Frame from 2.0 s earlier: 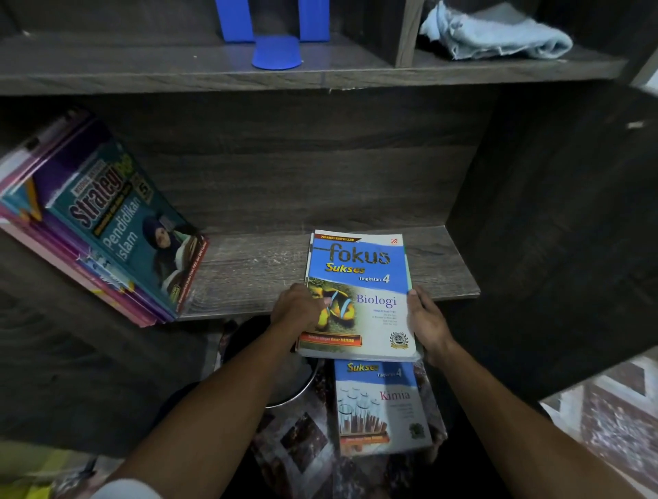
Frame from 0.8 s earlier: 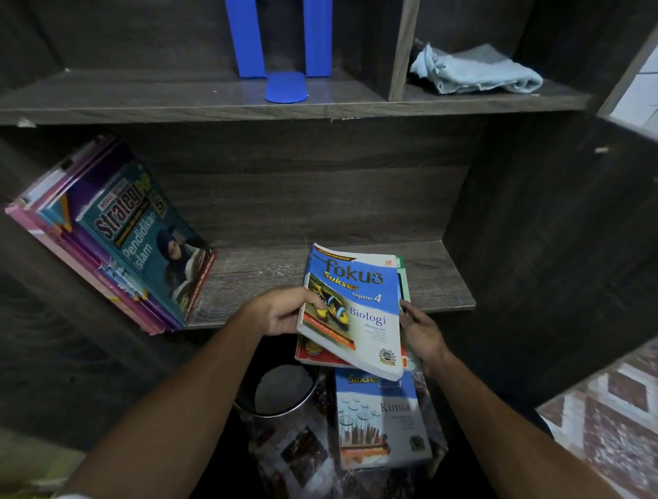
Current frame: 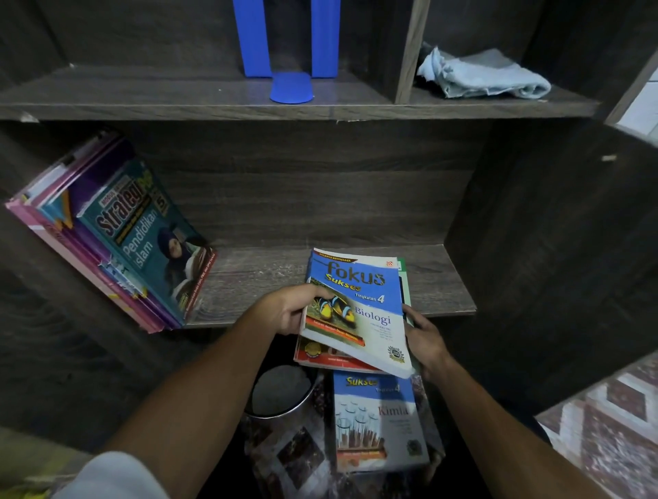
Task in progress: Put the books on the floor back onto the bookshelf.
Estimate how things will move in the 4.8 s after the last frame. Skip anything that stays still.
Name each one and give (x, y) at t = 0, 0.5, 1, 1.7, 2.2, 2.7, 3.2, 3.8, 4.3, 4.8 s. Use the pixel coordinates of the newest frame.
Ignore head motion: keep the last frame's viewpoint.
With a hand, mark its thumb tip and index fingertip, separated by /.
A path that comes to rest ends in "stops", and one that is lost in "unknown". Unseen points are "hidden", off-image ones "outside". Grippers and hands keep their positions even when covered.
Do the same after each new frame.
blue and white Fokus Biologi book: (356, 311) (298, 262) (134, 222) (136, 241) (132, 235) (93, 259) stops
Ace Ahead Ekonomi Malaysia book: (324, 355) (368, 313) (351, 315) (346, 314) (347, 313) (346, 313) (338, 324) (336, 316) (172, 247) (169, 251)
green Bahasa Melayu workbook: (405, 286) (407, 288) (404, 287) (402, 286) (403, 286) (402, 285) (397, 302) (391, 301) (356, 315) (357, 316)
left hand: (334, 300)/(336, 309) (280, 277)/(290, 265) (183, 266)/(163, 259) (191, 295)/(189, 316) (188, 283)/(198, 317) (290, 307)/(290, 328) (309, 346)/(314, 343) (318, 328)/(326, 314) (209, 297)/(198, 282) (195, 297)/(181, 321)
right hand: (393, 322)/(400, 306) (393, 331)/(400, 308) (389, 328)/(397, 305) (389, 329)/(393, 303) (389, 333)/(391, 306) (387, 333)/(393, 303) (393, 330)/(399, 309) (404, 340)/(399, 318) (396, 345)/(393, 317) (394, 344)/(392, 322)

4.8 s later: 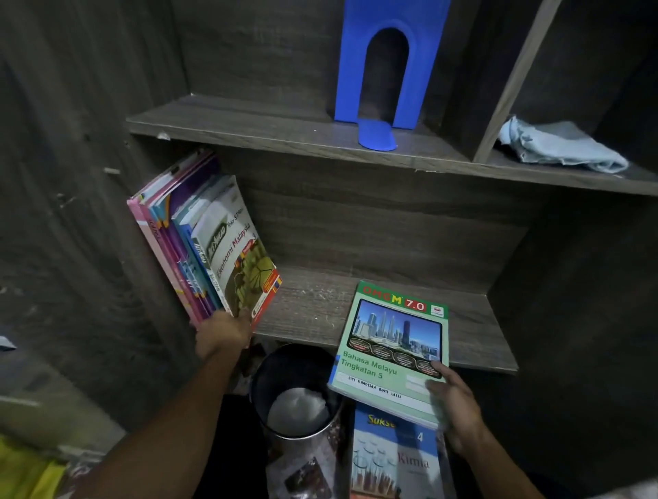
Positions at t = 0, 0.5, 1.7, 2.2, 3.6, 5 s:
Ace Ahead Ekonomi Malaysia book: (236, 259) (236, 254) (199, 217) stops
green Bahasa Melayu workbook: (393, 352) (392, 351) (391, 351) (388, 349) (241, 246) (238, 255)
teal PBD Plus Fizik book: hidden hidden (348, 389) (440, 350) (388, 353) (388, 355)
left hand: (245, 305)/(228, 325) (253, 293)/(248, 314) (349, 348)/(356, 348) (357, 354)/(363, 343) (247, 289)/(230, 279) (248, 301)/(237, 314)
right hand: (428, 388)/(428, 365) (427, 386)/(425, 363) (442, 364)/(441, 357) (442, 367)/(432, 365) (428, 368)/(422, 373) (420, 380)/(420, 376)

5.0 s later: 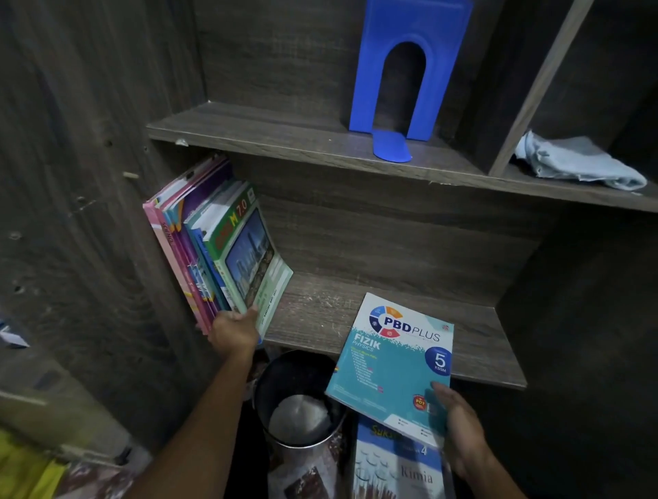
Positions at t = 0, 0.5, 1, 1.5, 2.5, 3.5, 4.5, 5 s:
green Bahasa Melayu workbook: (250, 261) (257, 268) (257, 268) (257, 268) (249, 254) (252, 269) (279, 285) (288, 290)
teal PBD Plus Fizik book: (396, 366) (398, 364) (397, 366) (396, 367) (396, 368) (394, 366) (375, 353) (385, 362)
left hand: (256, 306)/(246, 320) (355, 376)/(348, 382) (350, 373)/(344, 374) (351, 372)/(340, 377) (240, 264)/(232, 283) (238, 277)/(233, 304) (287, 333)/(269, 351) (279, 298)/(263, 297)
right hand: (428, 394)/(428, 390) (435, 407)/(433, 389) (431, 407)/(440, 379) (433, 408)/(441, 382) (430, 409)/(439, 384) (400, 374)/(425, 364) (415, 356)/(424, 335) (428, 369)/(432, 350)

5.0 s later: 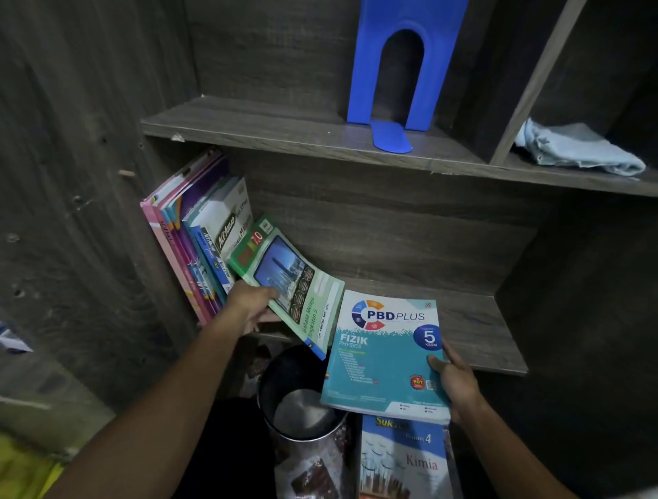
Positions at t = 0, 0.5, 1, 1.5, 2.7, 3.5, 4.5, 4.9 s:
green Bahasa Melayu workbook: (289, 285) (256, 261) (256, 263) (249, 261) (252, 251) (252, 251) (206, 262) (228, 263)
teal PBD Plus Fizik book: (388, 353) (387, 357) (386, 359) (386, 356) (387, 358) (343, 304) (257, 261) (263, 258)
left hand: (280, 294)/(264, 293) (249, 273)/(229, 285) (249, 295)/(238, 313) (255, 290)/(239, 309) (350, 358)/(341, 356) (322, 277)/(326, 267) (218, 257)/(204, 214) (209, 255)/(201, 227)
right hand: (430, 359)/(434, 339) (427, 368)/(430, 352) (414, 377)/(425, 362) (335, 349)/(374, 331) (415, 375)/(429, 350) (375, 313)/(376, 284) (243, 333)/(262, 285) (243, 323)/(264, 281)

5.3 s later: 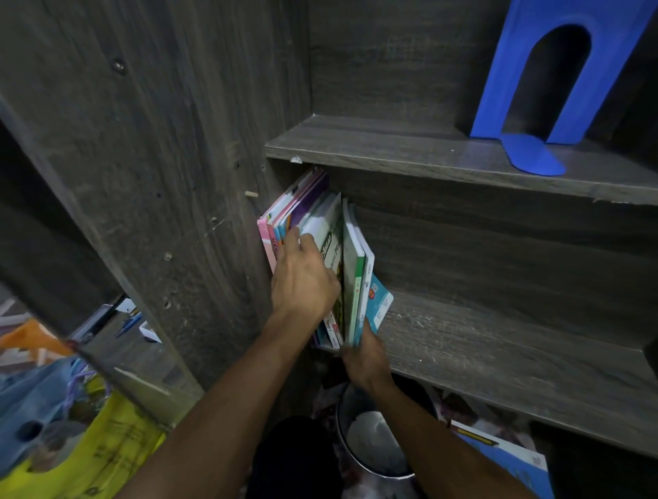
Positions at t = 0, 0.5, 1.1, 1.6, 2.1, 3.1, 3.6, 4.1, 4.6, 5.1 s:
blue and white Fokus Biologi book: (318, 278) (328, 282) (280, 298) (262, 328) (226, 395) (312, 319) (315, 289) (322, 319) (321, 298) (317, 281)
Ace Ahead Ekonomi Malaysia book: (332, 252) (341, 272) (308, 271) (297, 304) (275, 376) (335, 282) (342, 276) (349, 276) (342, 262) (341, 261)
green Bahasa Melayu workbook: (353, 276) (356, 273) (332, 277) (318, 292) hidden hidden hidden hidden hidden (294, 271)
teal PBD Plus Fizik book: (369, 281) (371, 278) (344, 264) (343, 260) (327, 271) (302, 268) stops
teal Strategi Pendidikan Islam book: hidden hidden (284, 186) (273, 202) (235, 232) (292, 280) (305, 291) (308, 302) (311, 314) (309, 284)
left hand: (323, 267)/(307, 240) (346, 241)/(311, 226) (289, 232)/(268, 225) (278, 259)/(254, 249) (249, 295)/(222, 292) (320, 261)/(297, 244) (303, 270)/(301, 231) (349, 244)/(308, 224) (330, 258)/(307, 223) (299, 280)/(293, 231)
right hand: (348, 343)/(353, 313) (346, 342)/(353, 315) (325, 331)/(333, 298) (320, 310)/(336, 259) (315, 315)/(309, 289) (307, 382)/(336, 309) (319, 349)/(340, 298) (318, 363)/(344, 319) (317, 341)/(342, 297) (304, 343)/(344, 293)

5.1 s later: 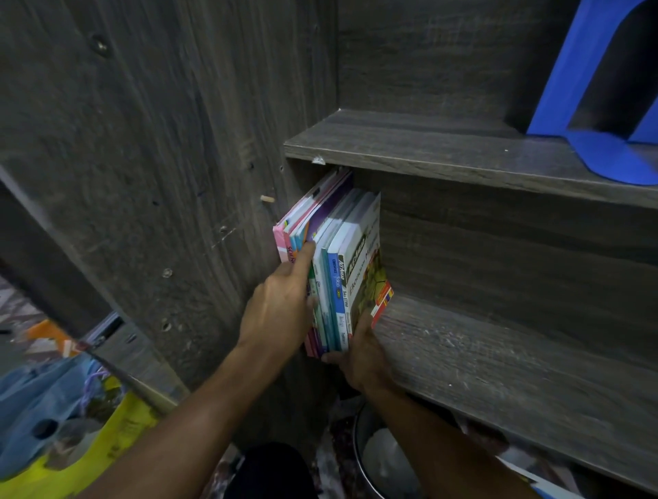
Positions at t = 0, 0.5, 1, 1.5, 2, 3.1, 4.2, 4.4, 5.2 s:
blue and white Fokus Kimia book stack: (538, 498) (538, 498) (538, 498) (538, 498) (538, 498) outside outside outside outside
teal Strategi Pendidikan Islam book: (328, 293) (329, 290) (327, 309) stops
left hand: (317, 295)/(312, 240) (318, 305)/(306, 287) (325, 345)/(320, 312) (407, 429)/(403, 400) outside outside outside outside outside/(529, 482)
right hand: (321, 358)/(366, 305) (332, 345)/(349, 309) (343, 344)/(345, 305) (435, 441)/(437, 407) outside outside outside outside outside

